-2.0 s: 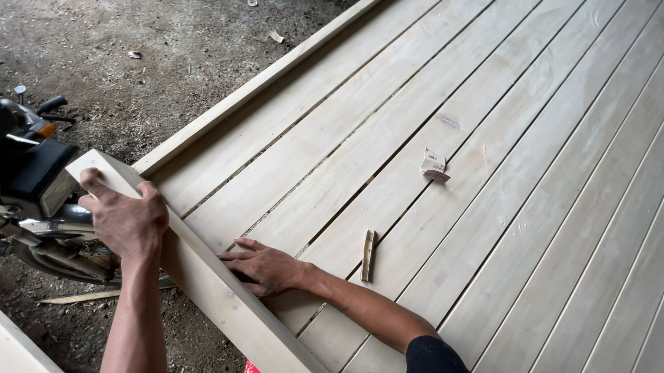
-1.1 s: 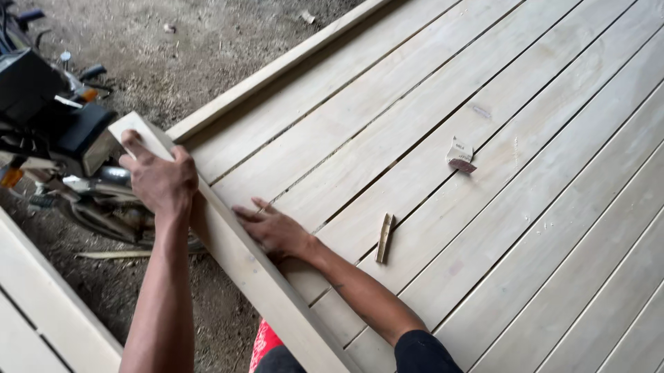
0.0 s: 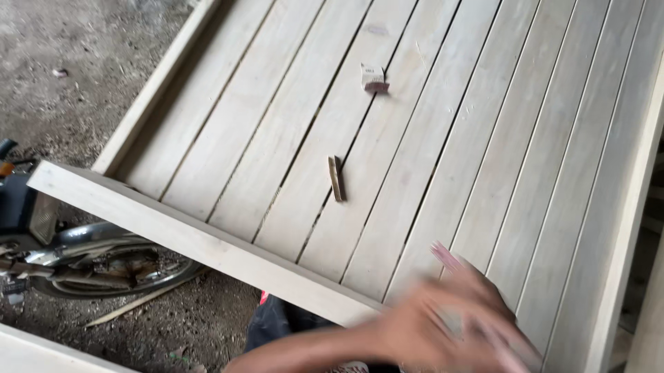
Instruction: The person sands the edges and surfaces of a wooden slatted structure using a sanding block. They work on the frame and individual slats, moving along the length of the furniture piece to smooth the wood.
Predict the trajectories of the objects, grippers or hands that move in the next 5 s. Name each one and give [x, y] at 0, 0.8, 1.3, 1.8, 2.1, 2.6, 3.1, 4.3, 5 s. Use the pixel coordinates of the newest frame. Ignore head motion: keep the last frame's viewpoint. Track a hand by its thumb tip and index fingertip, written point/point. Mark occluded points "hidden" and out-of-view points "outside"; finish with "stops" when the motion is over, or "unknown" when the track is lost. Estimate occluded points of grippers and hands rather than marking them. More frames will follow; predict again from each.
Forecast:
flat folded reddish sandpaper: [446, 257] [469, 321] [388, 233] [360, 264] [352, 272] [359, 263] [355, 269] [360, 261] [365, 241]
left hand: [448, 293]/[449, 268] outside [386, 225]/[386, 225] [324, 195]/[310, 183] [287, 202]/[276, 191] [232, 214]/[233, 218] [234, 207]/[233, 214] [235, 211]/[235, 217] [241, 213]/[239, 220]
right hand: [464, 281]/[470, 270] [458, 342]/[464, 339] [385, 247]/[391, 236] [358, 257]/[368, 258] [351, 265]/[360, 263] [355, 261]/[365, 257] [353, 261]/[362, 256] [353, 262]/[362, 255] [365, 234]/[374, 232]

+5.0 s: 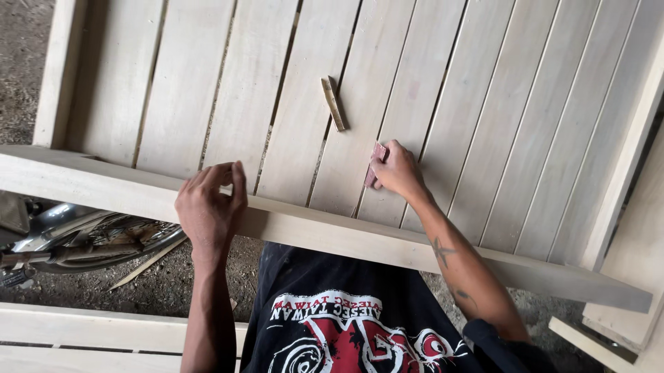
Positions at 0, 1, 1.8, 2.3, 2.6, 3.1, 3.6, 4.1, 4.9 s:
flat folded reddish sandpaper: [376, 166] [323, 169] [321, 180] [327, 154] [313, 189] [316, 191] [330, 149] [333, 124] [346, 85]
short split bamboo stick: [333, 105] [333, 105] [333, 105] [333, 105] [333, 105] [333, 105] [336, 88] [343, 64] [369, 1]
left hand: [236, 163]/[235, 171] [233, 156]/[233, 166] [227, 154]/[230, 167] [225, 153]/[230, 167] [225, 152]/[229, 166] [226, 153]/[229, 166] stops
right hand: [375, 159]/[384, 154] [317, 156]/[329, 167] [312, 168]/[325, 175] [325, 160]/[327, 155] [314, 196]/[311, 195] [320, 192]/[312, 197] [325, 153]/[326, 158] [335, 129]/[333, 132] [348, 92]/[340, 94]

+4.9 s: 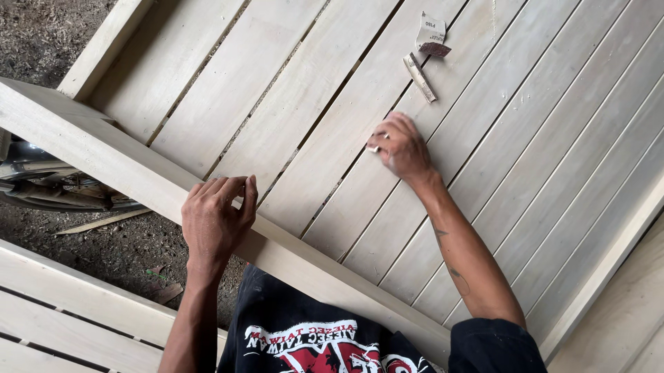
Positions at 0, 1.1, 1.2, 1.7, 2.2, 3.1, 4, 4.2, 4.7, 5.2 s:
flat folded reddish sandpaper: [377, 143] [406, 132] [409, 164] [493, 335] outside outside outside outside [567, 310] [554, 253]
left hand: [253, 179]/[249, 188] [255, 179]/[250, 188] [256, 180]/[251, 189] [342, 234]/[325, 204] [379, 304]/[367, 293] [512, 348]/[484, 328] [544, 253]/[542, 230] [528, 264]/[529, 243] [528, 281]/[528, 259] [560, 285]/[550, 263]
right hand: [376, 149]/[368, 149] [413, 136]/[402, 128] [419, 165]/[411, 156] [490, 337]/[498, 338] outside outside outside outside [575, 299]/[567, 311] [569, 242]/[550, 248]

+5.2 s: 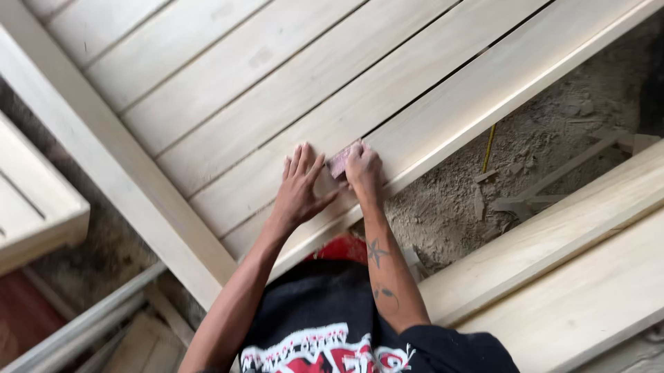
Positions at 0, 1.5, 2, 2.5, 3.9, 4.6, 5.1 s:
flat folded reddish sandpaper: [345, 160] [378, 128] [363, 141] [340, 157] [310, 184] [348, 154] [364, 142]
left hand: [333, 196]/[322, 158] [362, 138]/[365, 128] [348, 153]/[347, 142] [328, 176]/[326, 167] [297, 199]/[294, 189] [340, 166]/[334, 160] [285, 199]/[277, 203]
right hand: [358, 143]/[349, 158] [396, 114]/[384, 113] [378, 134]/[368, 132] [355, 151]/[345, 151] [322, 177]/[312, 177] [362, 144]/[352, 145] [379, 135]/[370, 133]

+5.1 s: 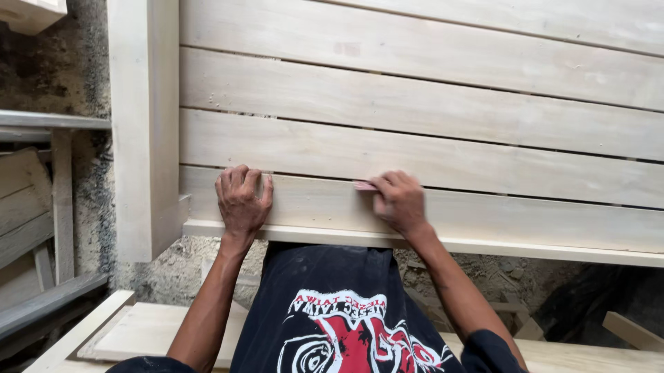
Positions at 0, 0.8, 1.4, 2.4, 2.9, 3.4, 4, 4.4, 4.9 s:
flat folded reddish sandpaper: [366, 186] [464, 197] [426, 196] [565, 208] [595, 215] [622, 215] [629, 216] outside outside
left hand: [268, 179]/[258, 176] [372, 198]/[366, 188] [386, 186]/[380, 186] [458, 170]/[424, 146] [455, 171]/[428, 146] [574, 203]/[569, 169] [626, 198]/[624, 170] [584, 189]/[579, 163] [554, 176]/[535, 153]
right hand: [382, 192]/[376, 184] [457, 191]/[466, 196] [431, 191]/[434, 194] [564, 205]/[567, 206] [599, 206]/[600, 215] [625, 215]/[626, 213] [643, 214]/[639, 219] outside outside

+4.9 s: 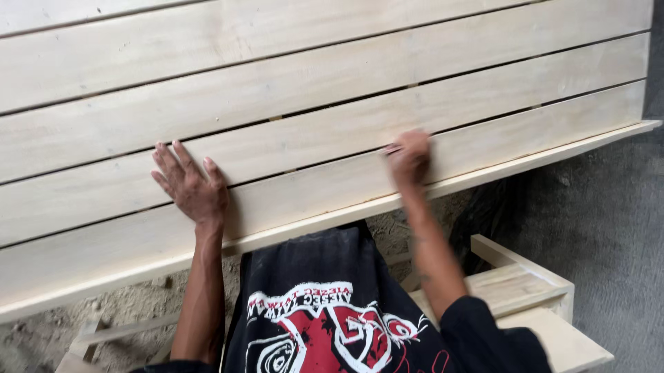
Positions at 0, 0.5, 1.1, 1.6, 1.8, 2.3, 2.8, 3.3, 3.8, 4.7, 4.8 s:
flat folded reddish sandpaper: [393, 149] [403, 147] [413, 154] [416, 150] [443, 140] [424, 146] [404, 150] [443, 141] [421, 149] [579, 104] [591, 99]
left hand: [207, 162]/[173, 145] [216, 154]/[178, 140] [308, 150]/[280, 126] [330, 140]/[297, 125] [327, 138]/[295, 123] [329, 137]/[296, 123] [330, 137]/[298, 122] [331, 138]/[299, 123] [343, 141]/[317, 121] [454, 128]/[417, 102] [481, 141]/[461, 109]
right hand: [384, 149]/[384, 161] [395, 140]/[398, 146] [423, 146]/[417, 148] [425, 141]/[425, 145] [438, 135]/[441, 142] [425, 140]/[429, 145] [414, 142]/[417, 147] [441, 137]/[448, 140] [432, 143]/[435, 147] [570, 97]/[578, 104] [582, 93]/[586, 101]

